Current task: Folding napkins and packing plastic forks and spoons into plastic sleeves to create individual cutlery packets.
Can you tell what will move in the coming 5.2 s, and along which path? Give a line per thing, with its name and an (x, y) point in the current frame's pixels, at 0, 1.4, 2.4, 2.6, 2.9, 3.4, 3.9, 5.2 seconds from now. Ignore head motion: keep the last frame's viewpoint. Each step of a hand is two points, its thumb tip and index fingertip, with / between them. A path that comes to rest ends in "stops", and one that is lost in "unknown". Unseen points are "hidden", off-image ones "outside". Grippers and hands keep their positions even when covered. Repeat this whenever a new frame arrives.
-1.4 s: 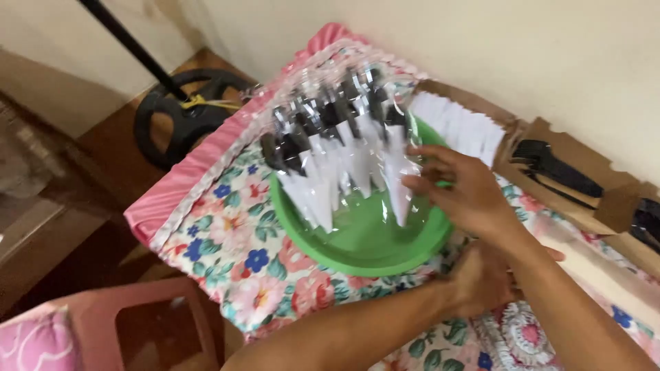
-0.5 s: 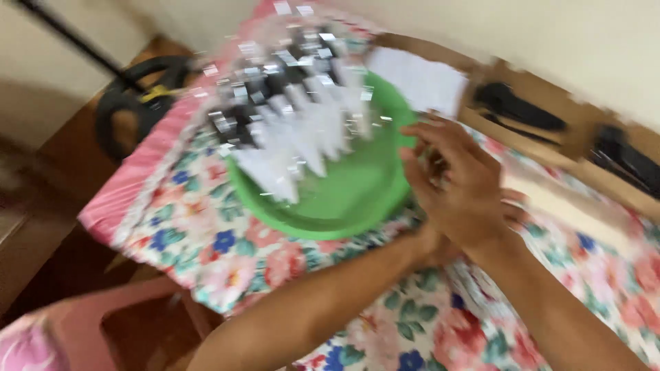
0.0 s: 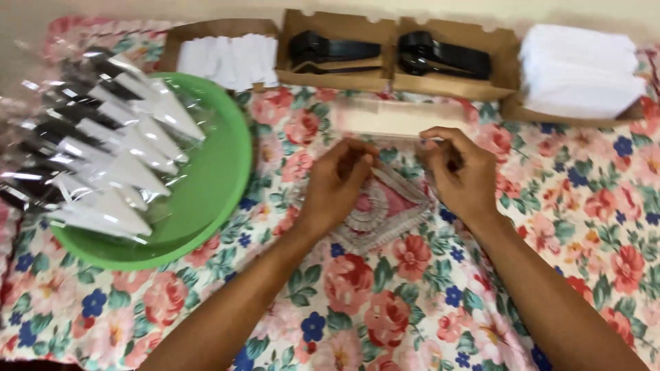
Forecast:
white paper napkin: hidden (643, 38) (388, 162) (382, 159) (368, 169) (403, 198) (367, 194) (383, 185)
left hand: (368, 159)/(376, 153) (562, 54)/(565, 48) (362, 161)/(358, 188) (356, 150)/(352, 187) (336, 141)/(347, 146) (362, 187)/(384, 147) (375, 181)/(379, 163) (378, 177)/(375, 167)
right hand: (434, 146)/(426, 138) (478, 120)/(466, 116) (412, 163)/(416, 158) (410, 168)/(414, 173) (408, 178)/(410, 183) (401, 191)/(394, 189) (401, 211)/(391, 222) (402, 170)/(393, 181)

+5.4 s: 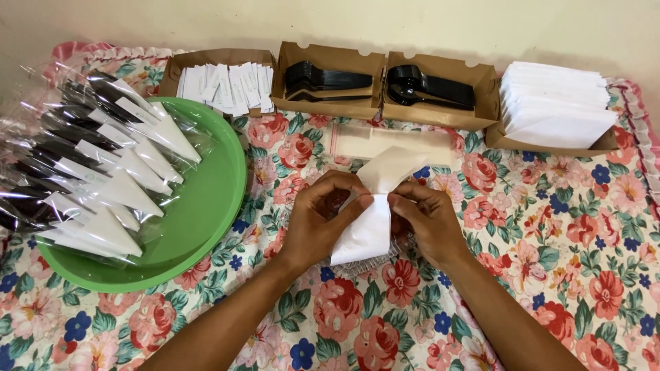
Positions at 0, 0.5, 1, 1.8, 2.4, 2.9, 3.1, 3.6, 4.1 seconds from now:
white paper napkin: (373, 206) (364, 208) (370, 187) (363, 210) (359, 233) (365, 243) (360, 213) (371, 185) (370, 172)
left hand: (370, 201)/(366, 192) (354, 186)/(355, 179) (299, 154)/(326, 155) (341, 188)/(341, 182) (336, 185)/(345, 177) (354, 197)/(361, 197) (333, 175)/(342, 174) (352, 190)/(344, 167) (339, 181)/(329, 162)
right hand: (392, 196)/(386, 201) (395, 195)/(389, 203) (409, 192)/(404, 202) (405, 199)/(397, 186) (405, 195)/(400, 166) (402, 190)/(395, 167) (386, 216)/(382, 193) (403, 194)/(400, 178) (414, 189)/(415, 179)

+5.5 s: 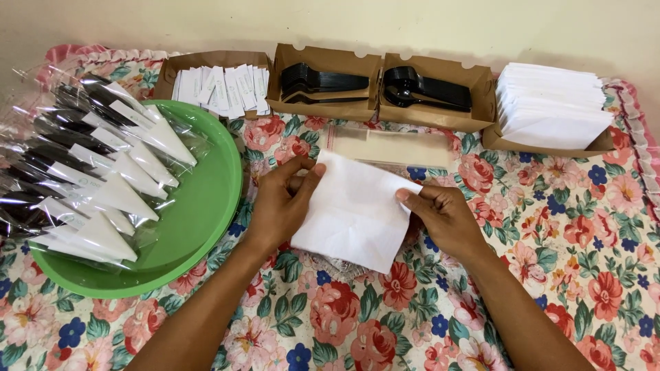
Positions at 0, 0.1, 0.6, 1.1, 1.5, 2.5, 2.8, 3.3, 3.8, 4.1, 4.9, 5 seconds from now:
white paper napkin: (356, 211) (361, 199) (365, 187) (365, 180) (352, 184) (350, 181) (343, 181) (350, 183) (315, 187) stops
black plastic spoon: hidden hidden hidden hidden hidden hidden hidden hidden (418, 101) (414, 90) (298, 153) (299, 154)
left hand: (316, 168)/(322, 176) (324, 176)/(327, 174) (338, 193)/(322, 144) (343, 198)/(339, 196) (332, 186)/(328, 162) (341, 200)/(330, 180) (335, 205)/(328, 182) (307, 202)/(329, 181) (296, 170)/(312, 158) (285, 161)/(299, 154) (290, 146)/(301, 145) (290, 145)/(303, 148)
right hand: (418, 191)/(411, 198) (420, 190)/(412, 196) (422, 184)/(417, 195) (408, 189)/(399, 194) (397, 201)/(391, 196) (388, 197)/(394, 185) (360, 221)/(354, 207) (432, 130)/(431, 142) (424, 107)/(425, 103) (424, 98)/(423, 90) (308, 113)/(306, 113) (324, 94)/(326, 89)

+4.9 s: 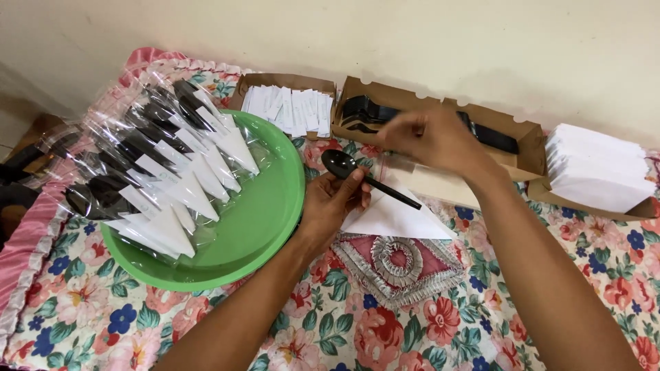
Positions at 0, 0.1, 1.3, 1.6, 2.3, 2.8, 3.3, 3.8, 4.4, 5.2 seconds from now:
white paper napkin: (397, 216) (397, 216) (397, 216) (397, 216) (393, 225) (384, 231) (379, 232) (378, 236) (390, 191) (395, 198)
black plastic spoon: (366, 178) (367, 179) (379, 189) (394, 194) (403, 191) (397, 193) (391, 195) (386, 195) (356, 165) (364, 172)
black plastic fork: (369, 129) (380, 130) (373, 190) (388, 195) (393, 192) (386, 194) (380, 195) (375, 196) (345, 166) (352, 172)
left hand: (361, 171)/(369, 171) (362, 170)/(371, 174) (381, 185)/(383, 195) (389, 188)/(382, 184) (384, 207)/(387, 200) (393, 204)/(394, 197) (390, 205)/(392, 198) (389, 206)/(388, 202) (365, 177)/(363, 172) (378, 182)/(373, 180)
right hand: (386, 144)/(381, 143) (393, 127)/(394, 123) (397, 210)/(390, 201) (406, 213)/(398, 210) (409, 210)/(407, 205) (405, 215)/(403, 201) (402, 218)/(400, 200) (398, 218)/(396, 199) (432, 192)/(428, 177) (401, 213)/(399, 202)

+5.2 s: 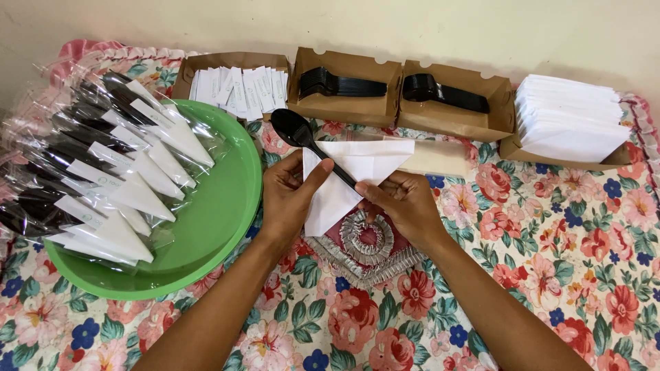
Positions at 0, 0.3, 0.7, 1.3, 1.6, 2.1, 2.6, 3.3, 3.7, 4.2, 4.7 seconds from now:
white paper napkin: (345, 177) (345, 178) (345, 179) (361, 172) (362, 166) (355, 163) (353, 166) stops
left hand: (331, 161)/(326, 160) (330, 163)/(327, 162) (330, 163)/(326, 159) (342, 181)/(337, 156) (342, 171)/(333, 155) (339, 173)/(326, 151) (339, 169)/(330, 153) (348, 174)/(341, 168) (348, 172)/(340, 163) (352, 178)/(341, 160) (356, 178)/(343, 161)
right hand: (364, 191)/(361, 180) (363, 191)/(360, 180) (361, 193)/(358, 181) (363, 184)/(361, 172) (361, 191)/(358, 182) (373, 178)/(369, 171) (369, 179)/(365, 173) (360, 188)/(357, 179) (356, 195)/(354, 184) (354, 197)/(354, 188) (361, 187)/(357, 190)

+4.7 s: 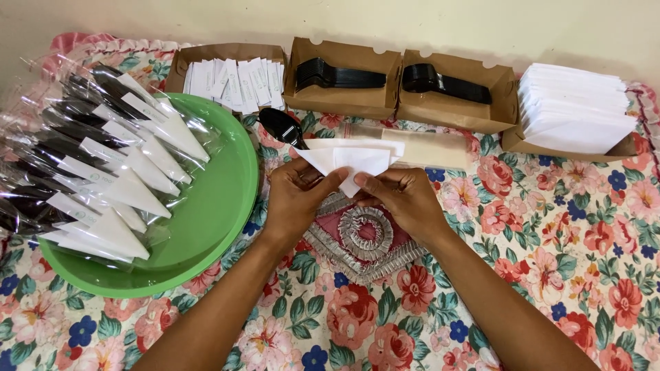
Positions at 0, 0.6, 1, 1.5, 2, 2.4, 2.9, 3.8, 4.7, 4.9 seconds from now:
white paper napkin: (351, 162) (345, 156) (320, 159) (336, 169) (344, 176) (362, 152) (352, 150) (349, 151) (347, 166) (354, 172)
black plastic spoon: (304, 148) (296, 149) (290, 150) (314, 149) (327, 150) (356, 121) (351, 117) (343, 122) (342, 136) (351, 142)
black plastic fork: (304, 148) (296, 149) (290, 150) (314, 149) (327, 150) (356, 121) (351, 117) (343, 122) (342, 136) (351, 142)
left hand: (354, 172)/(340, 155) (337, 169)/(327, 157) (333, 169)/(321, 152) (351, 181)/(345, 156) (356, 184)/(349, 158) (359, 181)/(349, 161) (344, 165)/(340, 172) (339, 168)/(336, 159) (353, 171)/(356, 166) (360, 179)/(362, 172)
right hand: (359, 181)/(355, 184) (352, 184)/(356, 177) (342, 193)/(344, 180) (349, 204)/(351, 185) (348, 210)/(348, 195) (354, 188)/(355, 177) (353, 184)/(354, 175) (353, 184)/(349, 173) (352, 191)/(348, 177) (374, 169)/(361, 156)

